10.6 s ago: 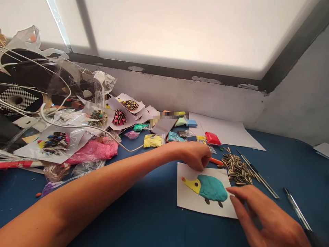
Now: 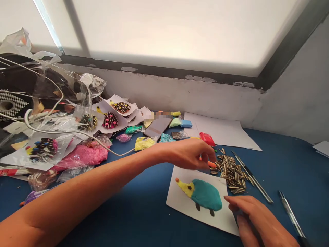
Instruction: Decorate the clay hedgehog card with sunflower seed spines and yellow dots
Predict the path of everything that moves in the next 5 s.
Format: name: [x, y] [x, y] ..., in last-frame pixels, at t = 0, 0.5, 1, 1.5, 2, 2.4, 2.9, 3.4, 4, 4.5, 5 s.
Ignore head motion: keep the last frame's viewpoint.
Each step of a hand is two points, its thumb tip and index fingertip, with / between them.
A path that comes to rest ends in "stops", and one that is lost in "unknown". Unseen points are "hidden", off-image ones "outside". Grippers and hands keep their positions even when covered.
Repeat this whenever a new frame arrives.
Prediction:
orange pen-shaped tool: [211, 165] [211, 165] [211, 165] [211, 165] [211, 165] [211, 165] [211, 165] [211, 159] [211, 152] [195, 149] [195, 149]
left hand: [206, 171]/[211, 168] [199, 155]/[198, 158] [201, 174]/[203, 179] [197, 174]/[198, 176] [204, 172]/[209, 174] [216, 170]/[215, 173] [220, 178]/[219, 179] [209, 162]/[212, 162] [210, 153]/[199, 156] [220, 170]/[224, 173] [209, 180]/[207, 178]

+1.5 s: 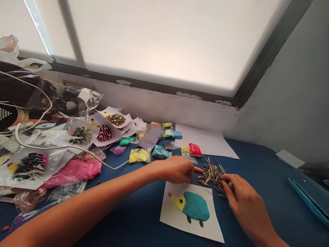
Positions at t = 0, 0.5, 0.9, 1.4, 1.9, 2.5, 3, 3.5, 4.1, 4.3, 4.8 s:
orange pen-shaped tool: [198, 170] [198, 170] [198, 170] [198, 170] [197, 167] [196, 163] [184, 162] stops
left hand: [186, 182]/[187, 183] [192, 179]/[196, 181] [201, 177]/[202, 179] [205, 184]/[204, 185] [196, 170]/[199, 170] [197, 162]/[188, 165] [205, 177]/[208, 179] [196, 186]/[194, 185] [207, 184]/[211, 185] [202, 176]/[203, 179] [214, 190]/[212, 189]
right hand: [222, 180]/[220, 181] [219, 186]/[217, 186] [219, 182]/[216, 182] [224, 191]/[224, 199] [220, 187]/[217, 189] [219, 190]/[217, 189] [228, 191]/[228, 194] [226, 183]/[220, 180] [223, 185]/[221, 191] [219, 186]/[217, 191] [226, 189]/[226, 198]

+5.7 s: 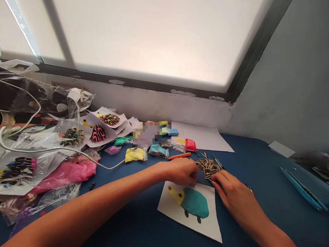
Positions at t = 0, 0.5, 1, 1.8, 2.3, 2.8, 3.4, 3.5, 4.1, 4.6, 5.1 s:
white card with clay hedgehog: [190, 205] [190, 205] [190, 205] [190, 205] [191, 206] [194, 207] stops
left hand: [192, 184]/[191, 185] [194, 184]/[195, 183] [191, 169]/[194, 171] [193, 172]/[196, 170] [189, 185]/[188, 183] [192, 185]/[190, 184] [194, 167]/[195, 170] [194, 166]/[196, 170] [192, 181]/[192, 184] [193, 182]/[193, 184] [191, 179]/[197, 185]
right hand: [214, 177]/[213, 184] [217, 179]/[215, 183] [209, 173]/[206, 179] [211, 170]/[207, 172] [207, 172]/[202, 173] [206, 174]/[202, 179] [217, 179]/[214, 182] [217, 178]/[212, 179] [214, 177]/[212, 182] [206, 174]/[203, 177] [209, 173]/[204, 176]

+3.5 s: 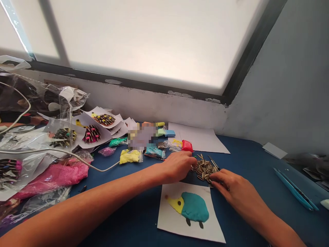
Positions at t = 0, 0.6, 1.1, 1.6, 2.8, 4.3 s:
striped sunflower seed: hidden hidden hidden [203, 175] [193, 190] [185, 192]
left hand: [190, 168]/[192, 171] [188, 183]/[188, 186] [189, 184]/[189, 186] [187, 181]/[193, 187] [182, 178]/[192, 187] [182, 180]/[192, 186]
right hand: [213, 179]/[208, 181] [210, 179]/[208, 183] [202, 175]/[199, 179] [205, 175]/[201, 178] [196, 194]/[192, 192] [192, 194]/[185, 198]

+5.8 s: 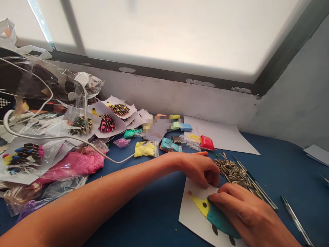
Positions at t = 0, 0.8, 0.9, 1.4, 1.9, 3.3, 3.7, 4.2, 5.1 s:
left hand: [206, 186]/[214, 188] [205, 185]/[213, 187] [205, 185]/[213, 187] [205, 186]/[213, 187] [203, 185]/[211, 192] [206, 185]/[210, 185] [197, 173]/[199, 175] [196, 172]/[200, 174] [209, 162]/[209, 163]
right hand: [218, 202]/[210, 206] [227, 173]/[224, 175] [224, 172]/[220, 174] [233, 183]/[225, 185] [222, 201]/[216, 200] [226, 189]/[220, 188] [219, 169]/[213, 172] [227, 174]/[224, 179] [230, 184]/[228, 190]

